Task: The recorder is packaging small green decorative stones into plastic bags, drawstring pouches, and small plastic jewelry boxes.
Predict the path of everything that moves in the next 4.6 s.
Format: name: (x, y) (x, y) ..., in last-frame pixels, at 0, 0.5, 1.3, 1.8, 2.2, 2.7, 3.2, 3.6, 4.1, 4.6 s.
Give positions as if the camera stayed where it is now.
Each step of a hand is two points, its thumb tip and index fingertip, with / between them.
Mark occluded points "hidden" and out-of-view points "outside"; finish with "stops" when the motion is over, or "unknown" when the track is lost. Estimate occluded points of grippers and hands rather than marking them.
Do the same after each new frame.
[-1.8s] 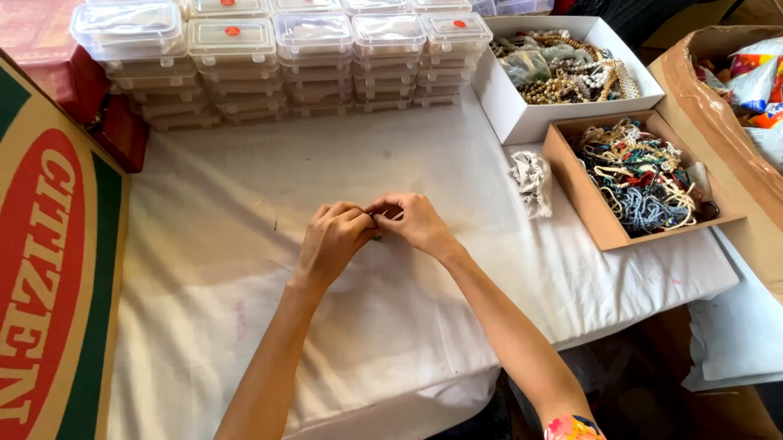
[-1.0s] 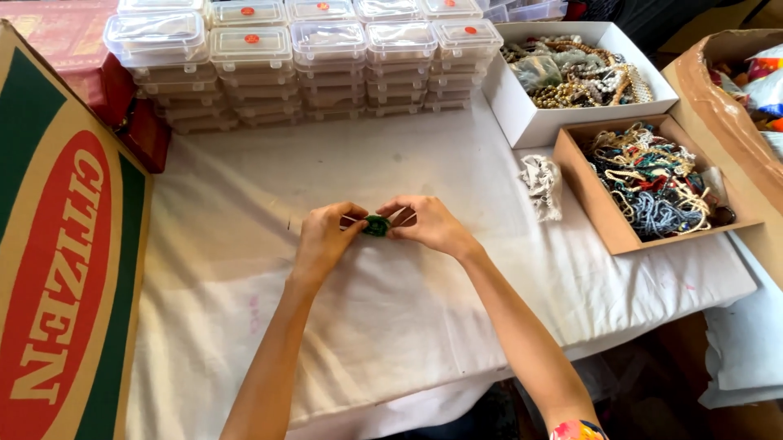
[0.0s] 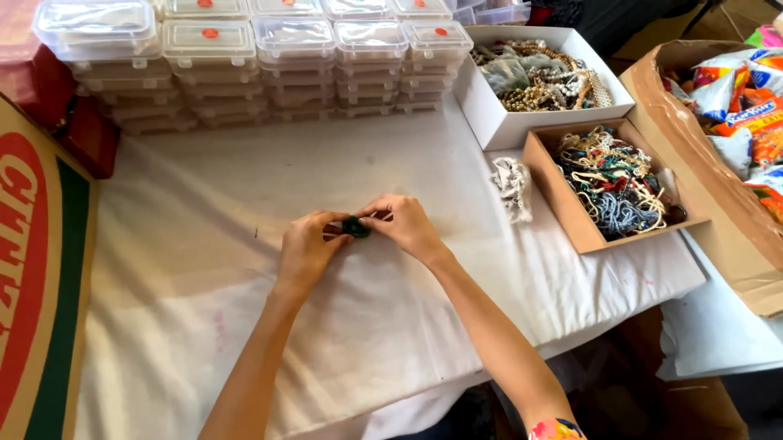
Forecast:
left hand: (349, 237)/(347, 216) (343, 234)/(343, 196) (350, 237)/(345, 217) (349, 235)/(346, 214) (356, 234)/(348, 214) (350, 238)/(341, 215) (347, 232)/(345, 214) (347, 236)/(343, 211) (351, 233)/(339, 208) (347, 212)/(336, 206)
right hand: (363, 220)/(359, 212) (369, 233)/(355, 207) (371, 234)/(352, 205) (374, 230)/(356, 205) (376, 226)/(356, 202) (376, 229)/(357, 200) (369, 231)/(353, 200) (366, 242)/(356, 201) (362, 238)/(351, 199) (351, 233)/(349, 203)

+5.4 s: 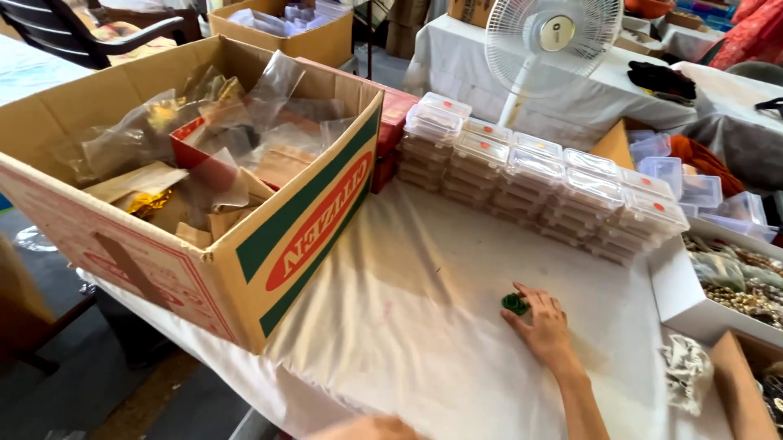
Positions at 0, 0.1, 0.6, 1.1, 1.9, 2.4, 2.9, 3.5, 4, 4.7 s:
large clear plastic bag: hidden hidden hidden hidden (284, 151) (295, 113) (272, 143) (197, 88) (211, 92) (211, 92)
right hand: (503, 313)/(516, 284) (502, 313)/(514, 285) (507, 316)/(518, 291) (504, 319)/(515, 295) (504, 321)/(513, 297) stops

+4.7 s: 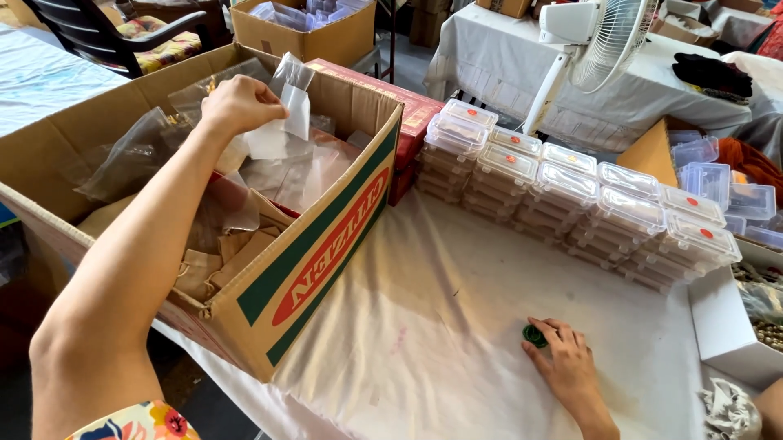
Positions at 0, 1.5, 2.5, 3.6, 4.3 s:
coiled green bead strand: (535, 335) (555, 336) (543, 330) stops
small clear zip bag: (279, 125) (570, 293) (539, 301) (543, 329) (547, 326)
left hand: (284, 115)/(274, 109) (497, 300)/(518, 283) (540, 323)/(527, 316) (551, 366)/(565, 310) (547, 349)/(560, 306)
right hand: (525, 346)/(533, 321) (533, 331)/(544, 304) (548, 319)/(551, 316) (554, 330)/(556, 323) (547, 323)/(555, 318)

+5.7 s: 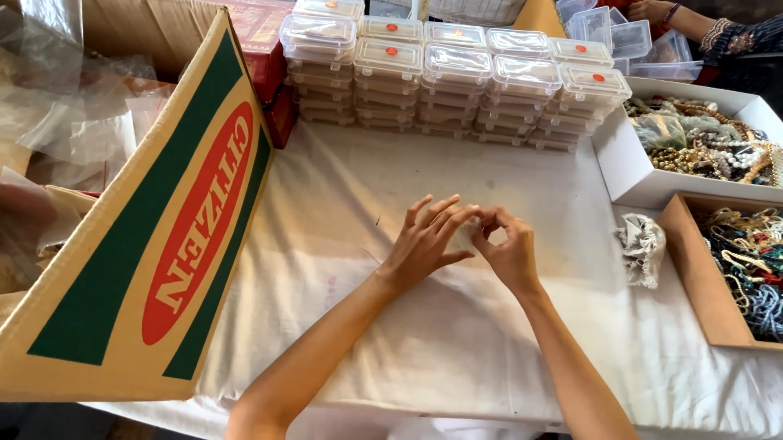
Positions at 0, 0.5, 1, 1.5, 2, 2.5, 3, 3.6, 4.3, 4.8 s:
coiled green bead strand: (463, 238) (463, 238) (463, 238) (465, 236) (467, 234) (469, 236) (491, 218) (464, 225) (455, 231) (412, 203)
small clear zip bag: (472, 227) (463, 230) (464, 224) (469, 222) (446, 210) (450, 213) (451, 221) (459, 221) (455, 225) (412, 194)
left hand: (473, 253)/(474, 210) (472, 248)/(468, 201) (473, 249)/(462, 198) (470, 242)/(462, 201) (458, 226)/(441, 187) (459, 232)/(446, 191) (461, 239)/(450, 197) (466, 240)/(453, 200) (468, 244)/(456, 203) (439, 203)/(406, 168)
right hand: (474, 228)/(478, 218) (471, 227)/(477, 210) (471, 224)/(482, 221) (466, 240)/(463, 224) (462, 244)/(465, 222) (467, 245)/(465, 233) (483, 219)/(477, 202) (466, 228)/(460, 213) (476, 218)/(474, 192) (498, 206)/(505, 182)

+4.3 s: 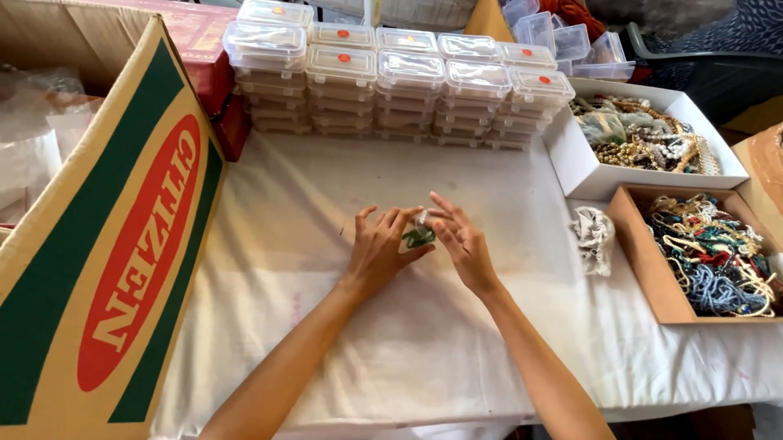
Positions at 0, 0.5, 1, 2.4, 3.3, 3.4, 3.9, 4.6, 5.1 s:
coiled green bead strand: (418, 236) (374, 211) (423, 225) (440, 231) (426, 233) (425, 233) (431, 238) (425, 230) (434, 227)
small clear zip bag: (418, 230) (373, 202) (427, 215) (441, 219) (427, 226) (426, 226) (429, 229) (426, 228) (433, 227)
left hand: (433, 248)/(418, 207) (401, 210)/(366, 176) (436, 249)/(417, 192) (426, 231)/(410, 199) (418, 222)/(410, 220) (418, 224)/(410, 220) (424, 233)/(419, 219) (421, 227)/(418, 218) (416, 225)/(415, 218)
right hand: (438, 222)/(434, 195) (459, 209)/(464, 184) (439, 221)/(439, 215) (457, 215)/(456, 207) (435, 228)/(436, 223) (434, 228)/(436, 227) (437, 226)/(433, 217) (435, 225)/(430, 219) (449, 214)/(436, 216)

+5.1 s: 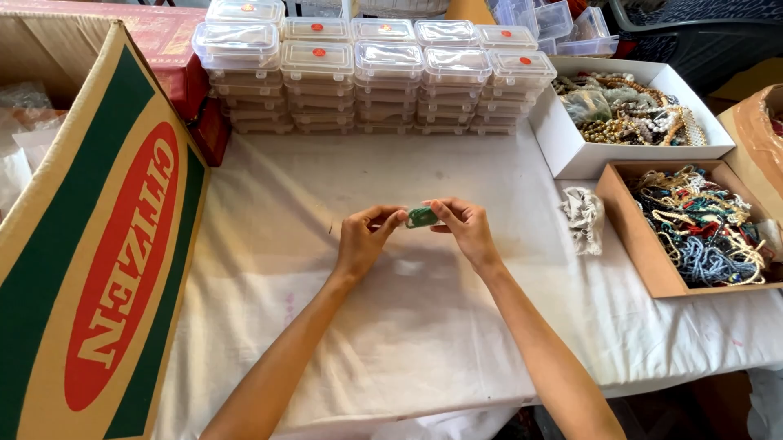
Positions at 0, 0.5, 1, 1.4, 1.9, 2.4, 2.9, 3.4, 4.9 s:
left hand: (403, 216)/(403, 209) (397, 207)/(395, 201) (405, 216)/(402, 212) (407, 219)/(406, 214) (400, 205)/(393, 197) (406, 216)/(406, 210) (403, 222)/(400, 209) (406, 230)/(406, 217) (412, 230)/(398, 190)
right hand: (436, 202)/(424, 205) (436, 201)/(424, 206) (436, 203)/(425, 204) (436, 204)/(426, 206) (433, 205)/(423, 207) (427, 210)/(423, 212) (430, 216)/(436, 204) (431, 224)/(426, 213) (498, 200)/(520, 171)

